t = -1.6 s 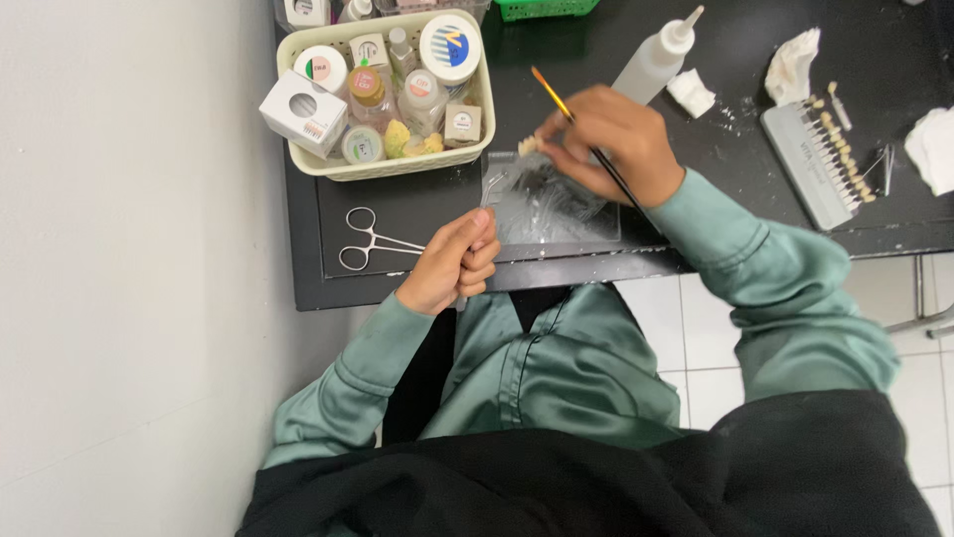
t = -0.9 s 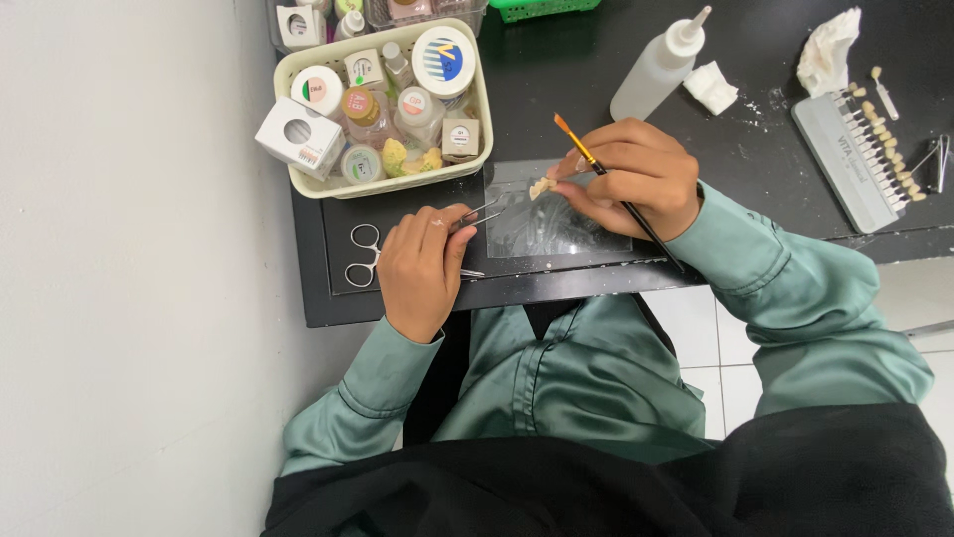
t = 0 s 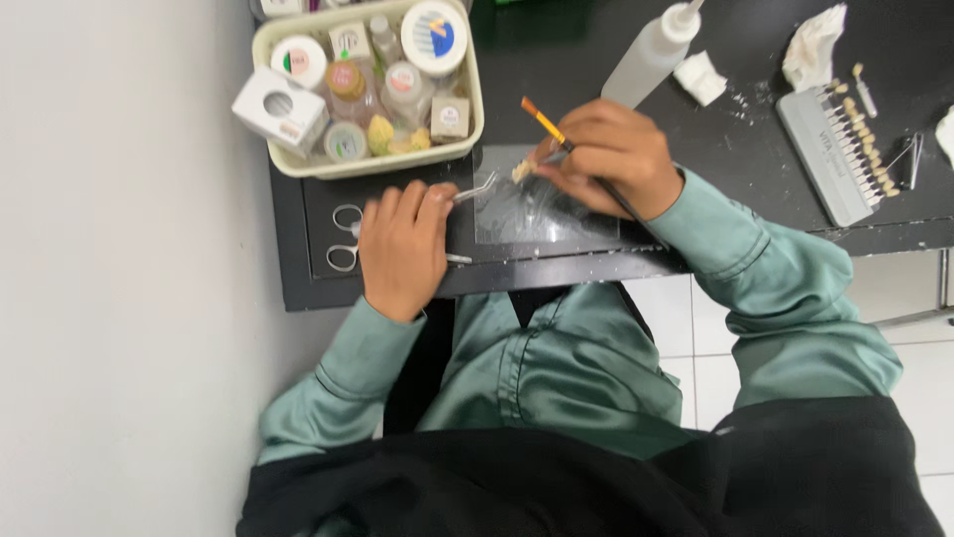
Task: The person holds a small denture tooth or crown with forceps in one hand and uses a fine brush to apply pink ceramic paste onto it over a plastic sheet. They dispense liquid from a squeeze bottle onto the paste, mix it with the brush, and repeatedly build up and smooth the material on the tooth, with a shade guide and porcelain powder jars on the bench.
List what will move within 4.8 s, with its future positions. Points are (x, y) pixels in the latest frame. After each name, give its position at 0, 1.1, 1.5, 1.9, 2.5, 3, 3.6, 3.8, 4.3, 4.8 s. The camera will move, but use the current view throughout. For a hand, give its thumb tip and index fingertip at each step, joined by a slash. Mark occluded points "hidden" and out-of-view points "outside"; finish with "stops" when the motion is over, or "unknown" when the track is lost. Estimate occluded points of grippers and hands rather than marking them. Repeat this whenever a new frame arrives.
fine black brush with gold ferrule: (598, 178) (608, 157) (607, 154) (607, 159) (611, 157) (628, 144) (635, 138) stops
small ivory dental bridge: (522, 170) (537, 146) (537, 144) (534, 146) (534, 146) (540, 147) stops
curved steel tweezers: (459, 195) (378, 192) stops
steel ring-handled locking forceps: (358, 240) (358, 240) (400, 262) (406, 272) (419, 290) (395, 226) (392, 234) (327, 272) (364, 234) (402, 246)
left hand: (450, 208)/(452, 196) (346, 253)/(372, 215) (386, 256)/(388, 231) (371, 263)/(381, 234) (385, 306)/(373, 275) (366, 241)/(374, 224) (378, 250)/(386, 210) (378, 223)/(374, 198) (397, 226)/(402, 198) (409, 233)/(395, 214)
right hand: (543, 165)/(582, 174) (558, 144)/(606, 154) (558, 143)/(606, 153) (554, 143)/(604, 154) (552, 146)/(605, 157) (555, 148)/(612, 155) (560, 147)/(619, 150) stops

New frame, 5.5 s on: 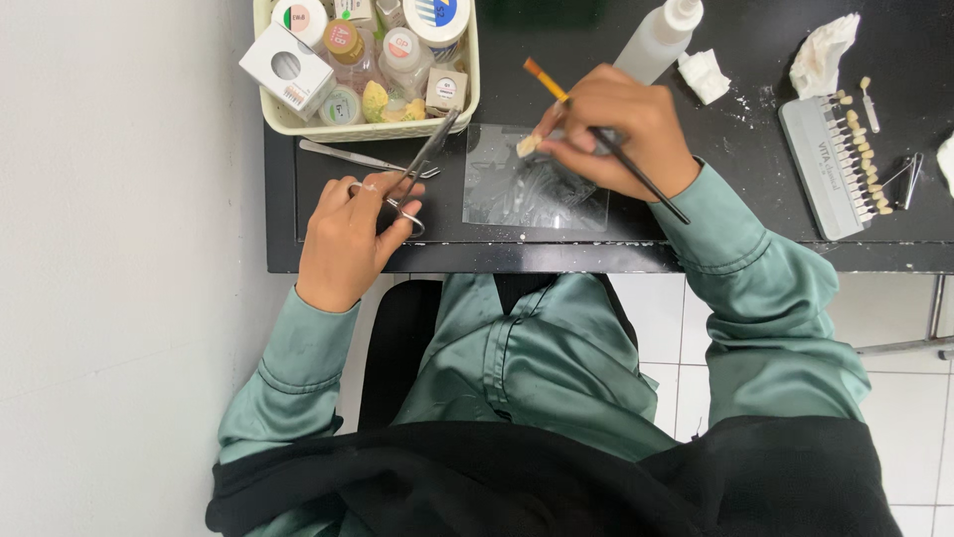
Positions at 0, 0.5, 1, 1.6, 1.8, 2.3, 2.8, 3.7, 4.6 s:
fine black brush with gold ferrule: (607, 142) (569, 166) (653, 157) (657, 184) (649, 182) stops
small ivory dental bridge: (528, 145) (514, 165) (516, 165) stops
steel ring-handled locking forceps: (416, 170) (434, 154) (429, 151) (490, 191) (467, 190) (502, 246) (575, 197) (654, 197) (670, 226)
left hand: (409, 208)/(399, 184) (429, 217)/(407, 187) (425, 216)/(415, 182) (465, 250)/(464, 220) (484, 255)/(479, 228) (541, 303)/(516, 265) (518, 251)/(523, 237) (513, 167)/(503, 164) (518, 167)/(505, 157)
right hand: (549, 145)/(599, 145) (531, 168)/(552, 162) (610, 139)/(621, 137) (667, 161)/(626, 139) (659, 171)/(641, 146) (543, 307)/(535, 255) (584, 290)/(570, 239) (611, 251)/(617, 238) (600, 275)/(624, 264)

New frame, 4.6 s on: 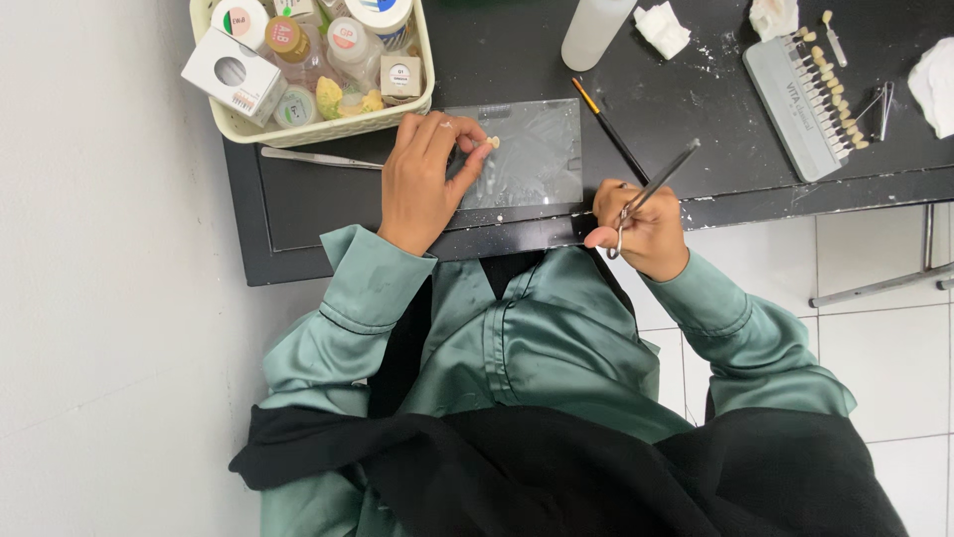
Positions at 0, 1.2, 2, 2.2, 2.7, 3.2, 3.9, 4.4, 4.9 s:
steel ring-handled locking forceps: (650, 189) (549, 225) (580, 234) (564, 225) (563, 226) (561, 241) (580, 183) (564, 148) (569, 155)
left hand: (489, 148)/(474, 140) (571, 276)/(567, 194) (579, 311)/(572, 218) (572, 305)/(567, 220) (569, 298)/(560, 218) (573, 314)/(567, 221) (454, 151)/(461, 140) (454, 161)/(463, 153) (475, 161)/(466, 151)
right hand: (585, 247)/(609, 233) (539, 261)/(546, 218) (557, 275)/(548, 247) (556, 271)/(550, 237) (554, 266)/(553, 233) (547, 287)/(551, 242) (595, 225)/(613, 181) (599, 195)/(607, 130) (607, 200)/(609, 139)

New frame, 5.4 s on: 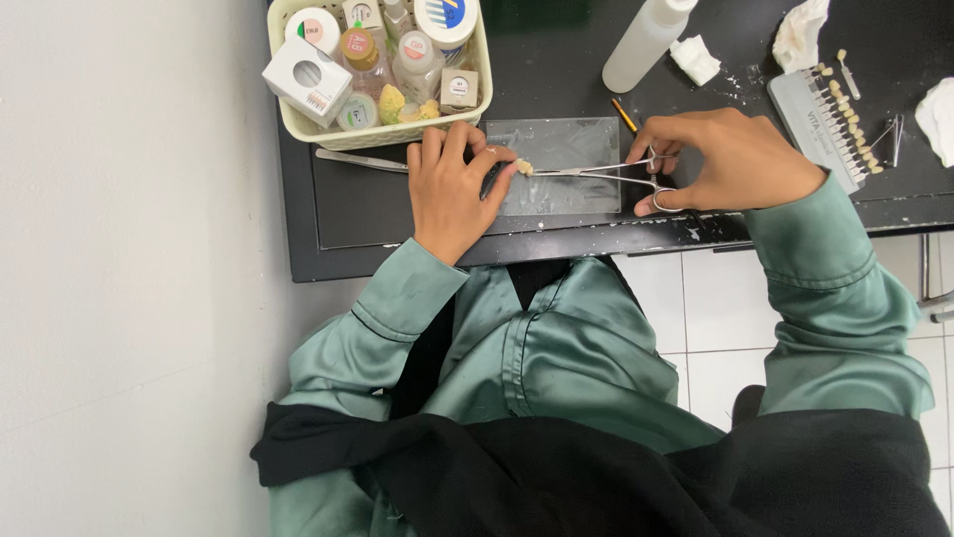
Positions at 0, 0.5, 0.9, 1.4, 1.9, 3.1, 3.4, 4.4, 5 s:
fine black brush with gold ferrule: (630, 125) (630, 125) (630, 125) (630, 125) (630, 125) (630, 125) (630, 125) (730, 144) (773, 147)
small ivory dental bridge: (523, 166) (525, 164) (547, 137) (521, 170) (531, 177) (529, 155) (516, 143) (463, 169) (467, 159)
steel ring-handled locking forceps: (602, 173) (602, 172) (622, 193) (587, 234) (587, 241) (562, 228) (538, 214) (478, 178) (462, 170)
left hand: (513, 170)/(508, 162) (513, 163)/(508, 158) (522, 185)/(506, 135) (514, 195)/(494, 127) (540, 227)/(503, 151) (569, 242)/(589, 249) (549, 227)/(565, 232) (473, 169)/(473, 172) (473, 172)/(472, 169)
right hand: (640, 217)/(638, 160) (642, 217)/(636, 166) (648, 247)/(634, 201) (621, 283)/(600, 244) (608, 297)/(588, 247) (592, 294)/(562, 258) (577, 273)/(556, 249) (721, 183)/(730, 157) (786, 119)/(795, 117)

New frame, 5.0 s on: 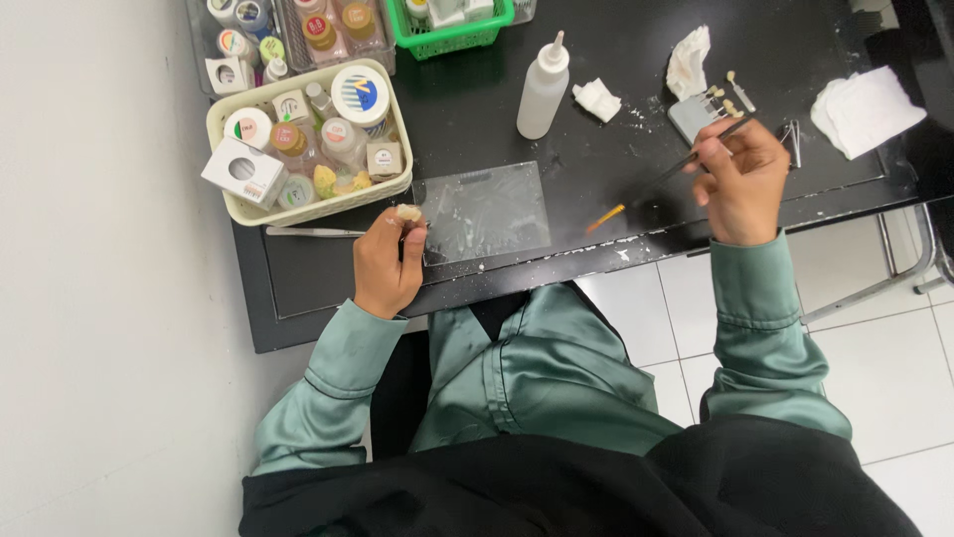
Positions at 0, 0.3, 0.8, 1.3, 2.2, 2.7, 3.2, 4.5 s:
fine black brush with gold ferrule: (671, 170) (669, 155) (646, 183) (657, 175) (653, 183) (675, 166) (679, 176) (678, 181)
small ivory dental bridge: (408, 213) (372, 201) (383, 225) (373, 240) (470, 258) (455, 249) (444, 235) (368, 191)
steel ring-handled locking forceps: (409, 222) (402, 219) (405, 233) (408, 245) (444, 249) (434, 245) (421, 236) (396, 217)
left hand: (419, 223)/(419, 220) (399, 219)/(407, 234) (396, 231)/(398, 244) (400, 239)/(403, 249) (454, 249)/(434, 250) (445, 243)/(428, 246) (437, 235)/(425, 228) (398, 218)/(421, 227)
right hand: (698, 136)/(707, 132) (694, 132)/(708, 151) (659, 156)/(680, 172) (673, 150)/(683, 153) (719, 154)/(658, 201) (719, 152)/(680, 167) (703, 160)/(685, 182) (703, 157)/(681, 189)

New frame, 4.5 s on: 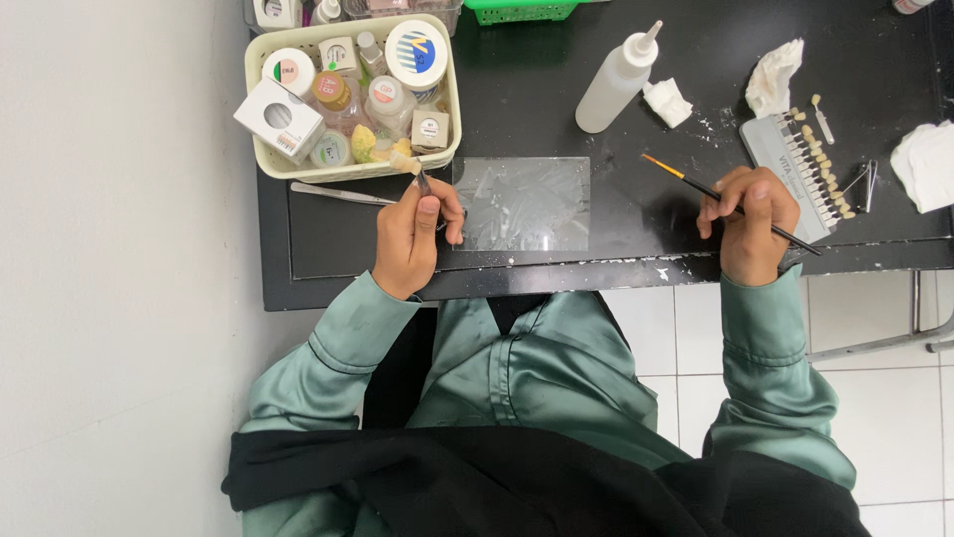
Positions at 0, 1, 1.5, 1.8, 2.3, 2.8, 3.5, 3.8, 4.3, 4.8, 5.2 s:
fine black brush with gold ferrule: (730, 204) hidden hidden (722, 220) (616, 205) (678, 236) (590, 226) (573, 221) (569, 210) (581, 203) (632, 201)
small ivory dental bridge: (402, 161) (395, 189) (406, 190) (424, 224) (456, 224) (444, 213) (486, 260) (496, 271) (498, 266) (490, 244) (465, 215)
steel ring-handled locking forceps: (428, 194) (427, 210) (431, 213) hidden hidden hidden (462, 251) (468, 257) (470, 252) (464, 237) (444, 216)
clear bottle with orange flip cap: hidden hidden (821, 1) (629, 229) (513, 227) (468, 194) (491, 226) (494, 225) (493, 220) (486, 210) (472, 196)
left hand: (431, 196)/(451, 208) (420, 216)/(431, 237) (432, 218)/(439, 238) (489, 251)/(455, 245) (513, 261)/(471, 235) (464, 221)/(440, 205) (484, 248)/(457, 246) (479, 250)/(462, 244) (476, 245)/(466, 235) (472, 235)/(455, 230) (465, 221)/(446, 206)

